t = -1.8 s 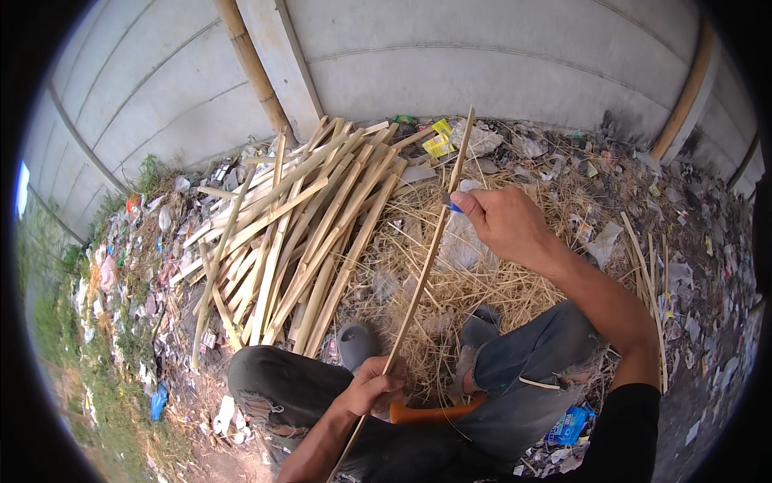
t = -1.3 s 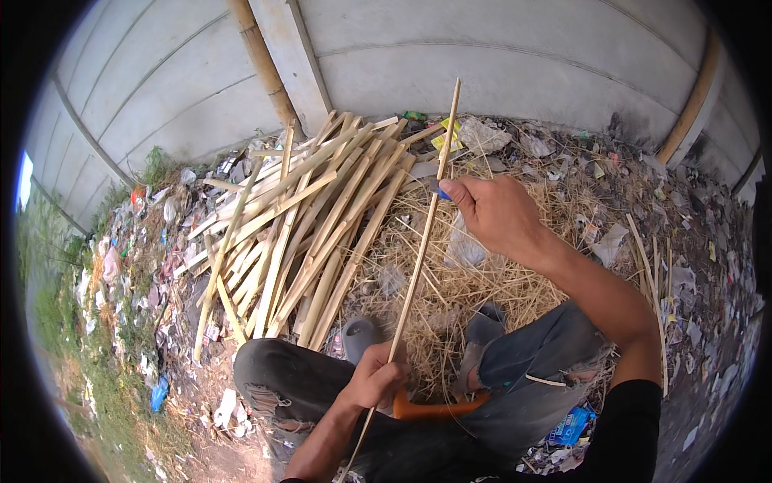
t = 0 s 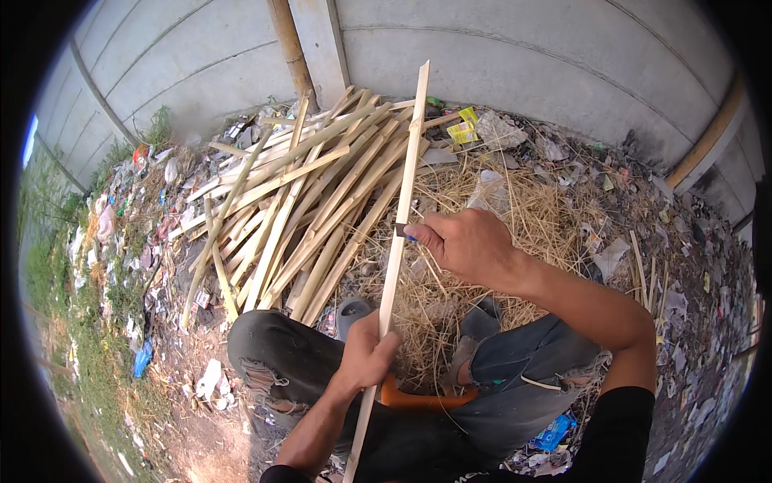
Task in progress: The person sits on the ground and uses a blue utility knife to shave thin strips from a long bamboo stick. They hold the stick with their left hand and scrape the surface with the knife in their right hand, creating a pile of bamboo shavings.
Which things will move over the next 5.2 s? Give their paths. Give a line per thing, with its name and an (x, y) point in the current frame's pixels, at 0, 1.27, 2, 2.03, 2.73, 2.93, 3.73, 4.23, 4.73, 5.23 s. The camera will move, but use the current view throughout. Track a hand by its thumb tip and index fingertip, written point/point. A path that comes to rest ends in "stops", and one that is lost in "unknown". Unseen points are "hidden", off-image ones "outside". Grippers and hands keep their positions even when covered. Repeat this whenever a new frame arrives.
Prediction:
long flat bamboo strip: (394, 266) (401, 253) (415, 266) (414, 266) (399, 252) (399, 255) (451, 256) (428, 242) (425, 234) (431, 233)
blue utility knife: (410, 234) (422, 269) (464, 191) (461, 196) (415, 288) (434, 220) (502, 167) (471, 195) (462, 197) (482, 180)
left hand: (399, 335)/(399, 332) (398, 331)/(396, 322) (409, 339)/(397, 325) (408, 338)/(396, 324) (396, 333)/(391, 316) (397, 333)/(391, 319) (421, 353)/(406, 305) (405, 341)/(392, 296) stops
right hand: (415, 222)/(442, 232) (403, 291)/(437, 289) (456, 190)/(471, 201) (452, 197)/(467, 208) (410, 299)/(427, 288) (417, 230)/(433, 233) (491, 163)/(501, 181) (459, 196)/(473, 210) (448, 199)/(469, 219) (459, 189)/(480, 203)

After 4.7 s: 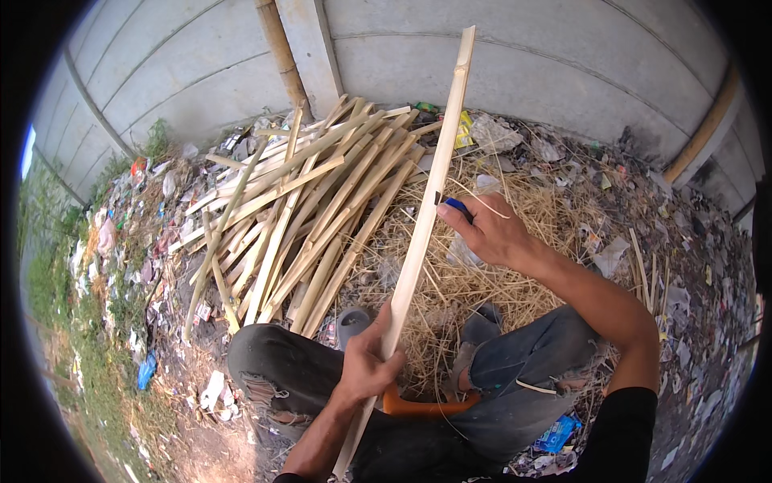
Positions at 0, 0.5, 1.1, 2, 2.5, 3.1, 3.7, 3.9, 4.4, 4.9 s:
long flat bamboo strip: (420, 244) (426, 243) (421, 245) (382, 255) (391, 261) (431, 251) (165, 437) (245, 422) (254, 378) (442, 343)
blue utility knife: (455, 206) (474, 189) (456, 211) (399, 297) (416, 248) (554, 197) (486, 408) (476, 419) (482, 357) (564, 342)
left hand: (402, 348)/(388, 306) (404, 350)/(391, 305) (402, 351)/(390, 307) (387, 337)/(376, 291) (392, 341)/(381, 291) (414, 362)/(394, 310) (93, 422)/(98, 392) (158, 419)/(145, 370) (387, 340)/(374, 325) (527, 338)/(529, 330)
right hand: (441, 210)/(463, 228) (451, 199)/(474, 211) (435, 218)/(466, 241) (397, 308)/(413, 287) (408, 264)/(426, 252) (521, 209)/(527, 209) (448, 423)/(456, 410) (435, 433)/(446, 406) (467, 356)/(445, 344) (579, 318)/(563, 318)

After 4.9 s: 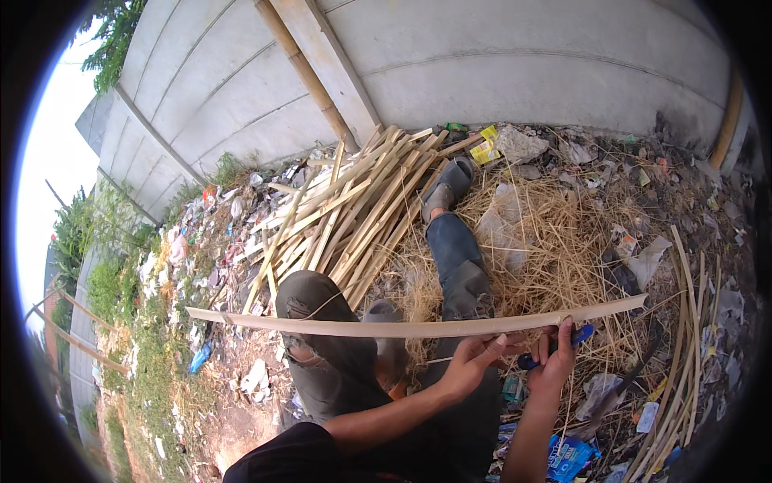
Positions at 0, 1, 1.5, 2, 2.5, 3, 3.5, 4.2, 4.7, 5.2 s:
long flat bamboo strip: (416, 330) (480, 361) (491, 370) (490, 345) (489, 323) (493, 330) (477, 345) (469, 351) (468, 348) (458, 352)
blue utility knife: (557, 347) (585, 315) (596, 313) (591, 297) (474, 357) (473, 361) (524, 334) (514, 337) (496, 349) (533, 327)
left hand: (501, 334)/(513, 328) (368, 366)/(370, 367) (273, 339)/(261, 325) (415, 390)/(428, 374) (458, 353)/(456, 354) (446, 365)/(446, 367) (430, 372)/(430, 374) (409, 379)/(409, 385) (404, 376)/(404, 380) (381, 378)/(383, 379)
right hand: (575, 320)/(557, 319) (597, 283)/(587, 289) (610, 287)/(601, 289) (596, 270)/(588, 272) (464, 357)/(479, 359) (467, 359)/(484, 359) (512, 333)/(525, 338) (495, 340)/(509, 344) (488, 345)/(505, 358) (522, 324)/(530, 339)

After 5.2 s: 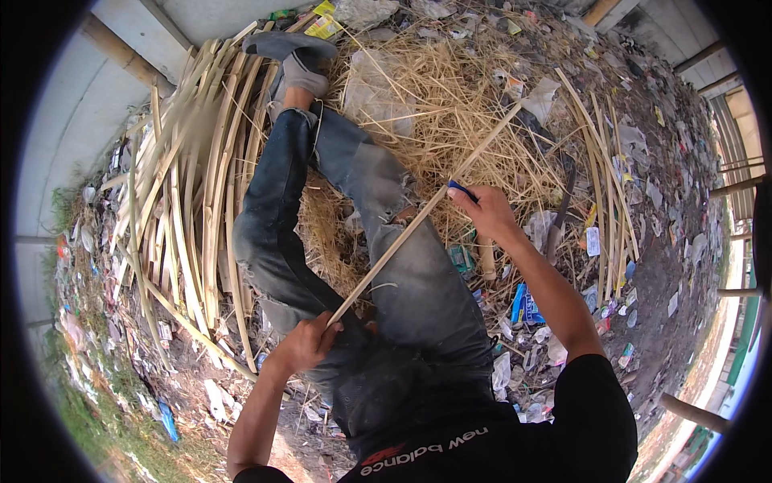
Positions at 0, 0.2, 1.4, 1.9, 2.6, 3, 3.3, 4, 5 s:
long flat bamboo strip: (392, 251) (393, 254) (387, 249) (400, 249) (412, 241) (397, 255) (382, 282) (381, 268) (378, 271)
blue utility knife: (462, 191) (427, 239) (448, 194) (444, 220) (424, 259) (411, 266) (460, 214) (452, 206) (456, 214)
left hand: (332, 326)/(334, 325) (330, 325)/(331, 322) (325, 322)/(317, 314) (374, 293)/(367, 274) (393, 288)/(389, 265) (376, 298)/(377, 267) (335, 348)/(339, 322) (331, 341)/(343, 320) (320, 330)/(328, 318)
right hand: (451, 192)/(461, 205) (425, 231)/(446, 234) (440, 197)/(443, 204) (429, 227)/(438, 223) (420, 263)/(437, 267) (403, 275)/(427, 277) (451, 212)/(465, 225) (442, 208)/(464, 216) (447, 226)/(446, 205)

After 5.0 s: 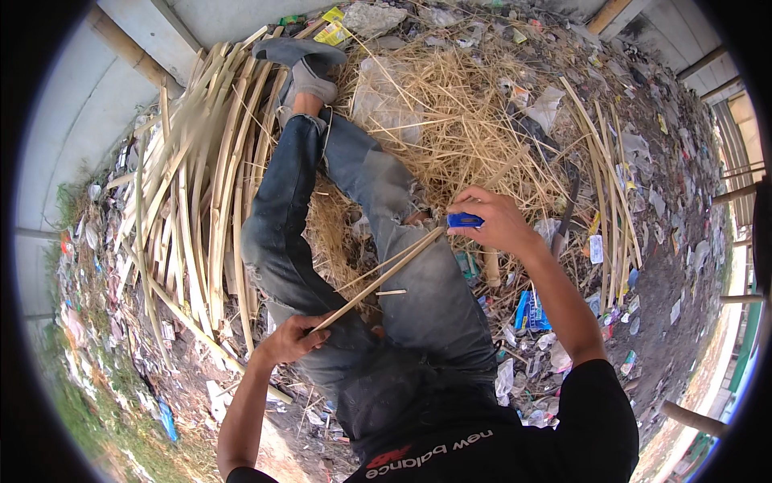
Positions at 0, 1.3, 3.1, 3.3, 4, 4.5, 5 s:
long flat bamboo strip: (386, 277) (407, 263) (385, 271) (385, 265) (379, 259) (314, 271) (279, 57)
blue utility knife: (464, 221) (452, 255) (435, 244) (483, 192) (484, 207) (487, 239) hidden
left hand: (327, 333)/(335, 322) (379, 300)/(368, 289) (341, 317)/(345, 292) (337, 316)/(341, 291) (323, 294)/(321, 278) (340, 261)/(340, 242) (312, 47)/(286, 24)
right hand: (455, 233)/(455, 212) (445, 258)/(462, 263) (443, 226)/(466, 230) (469, 192)/(490, 203) (471, 212)/(479, 192) (464, 243)/(467, 241) (546, 240)/(560, 236)

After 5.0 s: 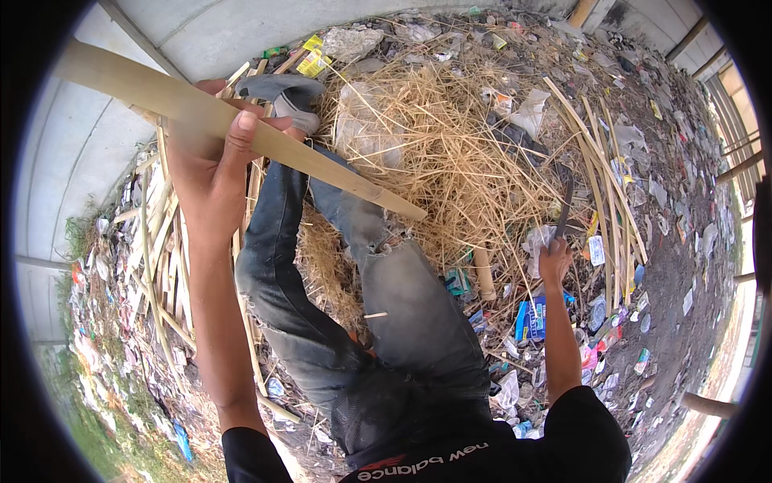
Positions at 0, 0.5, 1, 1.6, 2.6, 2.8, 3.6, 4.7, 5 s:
long flat bamboo strip: (223, 121) (269, 46) (310, 23) (295, 26) (281, 25) (274, 27) (226, 239) (332, 262) (355, 249)
dark-bladed machete: (562, 222) (557, 229) (520, 215) (382, 173) (406, 199) (418, 186) (580, 230) stops
left hand: (244, 110)/(229, 86) (273, 31)/(262, 21) (321, 15)/(308, 3) (313, 19)/(301, 15) (301, 17)/(289, 20) (294, 23)/(284, 23) (211, 258)/(187, 266) (206, 297)/(215, 290) (227, 295)/(238, 293)
right hand: (542, 246)/(557, 240) (535, 258)/(541, 254) (552, 243)/(548, 254) (412, 204)/(412, 229) (427, 225)/(430, 244) (443, 220)/(442, 240) (518, 221)/(537, 204) (487, 192)/(505, 190) (440, 206)/(446, 193)

